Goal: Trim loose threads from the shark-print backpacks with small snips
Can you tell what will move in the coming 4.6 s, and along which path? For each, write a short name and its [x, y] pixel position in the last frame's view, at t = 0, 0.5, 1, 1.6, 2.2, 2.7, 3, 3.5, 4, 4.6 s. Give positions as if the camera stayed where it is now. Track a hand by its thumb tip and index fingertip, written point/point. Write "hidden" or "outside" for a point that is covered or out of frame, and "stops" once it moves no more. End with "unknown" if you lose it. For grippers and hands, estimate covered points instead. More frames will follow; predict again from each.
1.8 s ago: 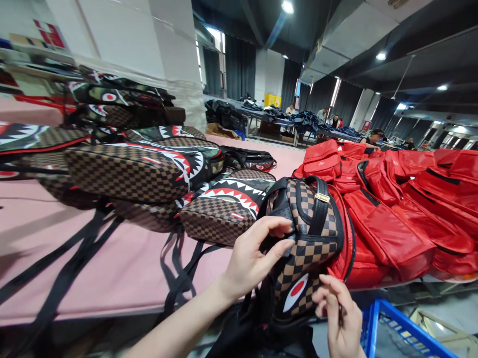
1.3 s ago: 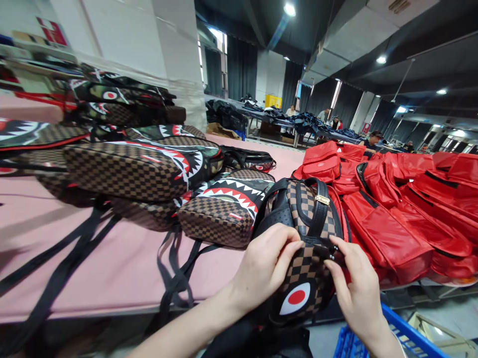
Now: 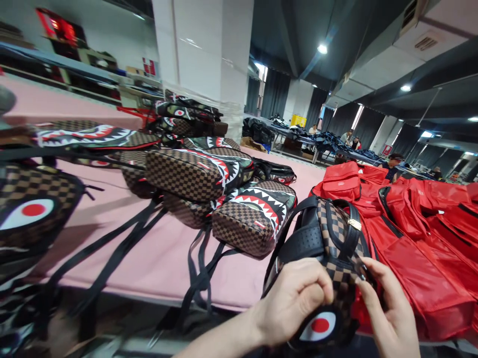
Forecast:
checkered shark-print backpack: [321, 273] [323, 278] [326, 286] [327, 294] [326, 301] [322, 290] [330, 291] [307, 277] [305, 275] [290, 260]
small snips with red ribbon: [357, 274] [268, 277] [298, 241] [285, 271] [281, 254] [271, 255] [278, 267] [296, 299] [256, 342] hidden
left hand: [329, 288]/[333, 298] [280, 239]/[291, 244] [318, 260]/[303, 258] [315, 296]/[308, 296] [296, 277]/[307, 274] [284, 277]/[300, 269] [292, 288]/[304, 276] [331, 290]/[336, 284] [289, 306]/[307, 289] [288, 210]/[292, 195]
right hand: [358, 284]/[356, 261] [358, 294]/[370, 264] [376, 296]/[367, 271] [366, 282]/[348, 280] [366, 280]/[344, 295] unknown

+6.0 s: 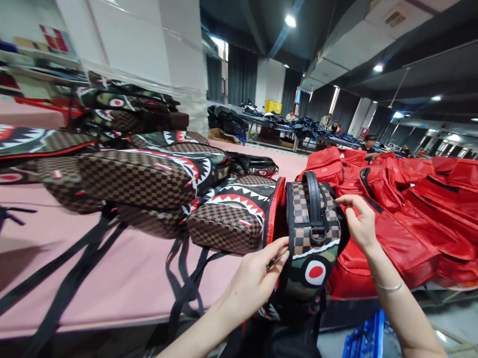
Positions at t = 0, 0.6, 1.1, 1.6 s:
checkered shark-print backpack: [302, 249] [317, 238] [308, 251] [308, 250]
small snips with red ribbon: [275, 261] [307, 294] [341, 231] [329, 224]
left hand: [284, 258]/[296, 241] [322, 293]/[340, 279] [298, 218]/[298, 218] [302, 222]/[300, 223]
right hand: [348, 209]/[336, 200] [307, 309]/[296, 284] [349, 237]/[337, 226] [333, 227]/[329, 224]

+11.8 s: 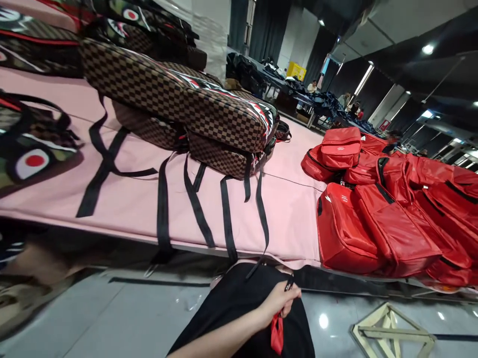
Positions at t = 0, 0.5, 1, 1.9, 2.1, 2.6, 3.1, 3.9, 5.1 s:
checkered shark-print backpack: hidden hidden [280, 259] [295, 221] [295, 221] [297, 225] [294, 236] [289, 240] [293, 241]
small snips with red ribbon: [287, 290] [260, 279] [267, 282] [281, 289] [296, 283] [329, 288] [306, 289] [283, 295] [281, 294]
left hand: [303, 287]/[299, 295] [264, 277]/[283, 253] unknown

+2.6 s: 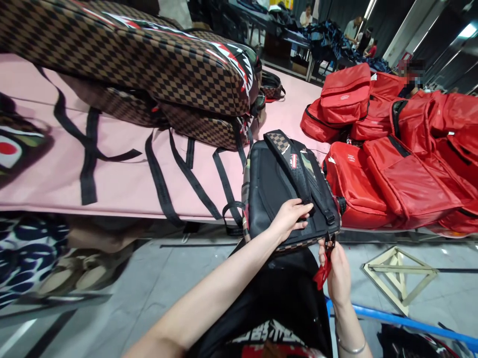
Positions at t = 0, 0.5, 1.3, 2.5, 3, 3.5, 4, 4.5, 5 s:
checkered shark-print backpack: [290, 191] [283, 205] [278, 209] [283, 210] [284, 211] [287, 211] [283, 215] stops
small snips with red ribbon: [329, 249] [304, 253] [280, 259] [277, 260] [275, 259] [259, 245] [265, 261] [264, 260] [259, 264]
left hand: [314, 204]/[307, 203] [272, 272]/[270, 264] [264, 275]/[262, 273] [261, 278]/[258, 271] [262, 277]/[259, 268] [248, 275]/[233, 263] [229, 270]/[238, 265] [233, 269]/[242, 265] [235, 270]/[244, 264]
right hand: [333, 248]/[323, 241] [301, 262]/[302, 245] [289, 262]/[283, 261] [281, 261]/[276, 258] [282, 259]/[277, 258] [259, 249]/[258, 244] [271, 265]/[266, 258] [271, 263]/[264, 260] [266, 266]/[259, 264]

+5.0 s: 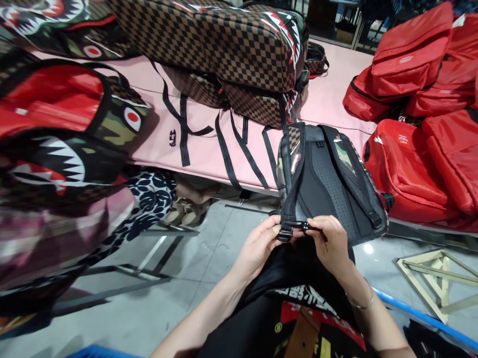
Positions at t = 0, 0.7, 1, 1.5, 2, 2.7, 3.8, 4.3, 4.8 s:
small snips with red ribbon: [305, 226] [381, 219] [330, 219] [332, 213] [334, 190] [351, 209] [340, 210] [332, 210] [327, 210]
left hand: [286, 226]/[292, 223] [295, 222]/[292, 226] [322, 192]/[319, 190] [313, 184]/[311, 190] [315, 188]/[311, 194] [333, 224]/[328, 198] [320, 222]/[317, 192] stops
right hand: [310, 229]/[305, 225] [367, 222]/[373, 218] [322, 223]/[330, 224] [325, 217]/[329, 208] [336, 193]/[334, 193] [344, 207]/[345, 216] [343, 212]/[339, 212] [334, 215]/[333, 211] [330, 215]/[328, 210]

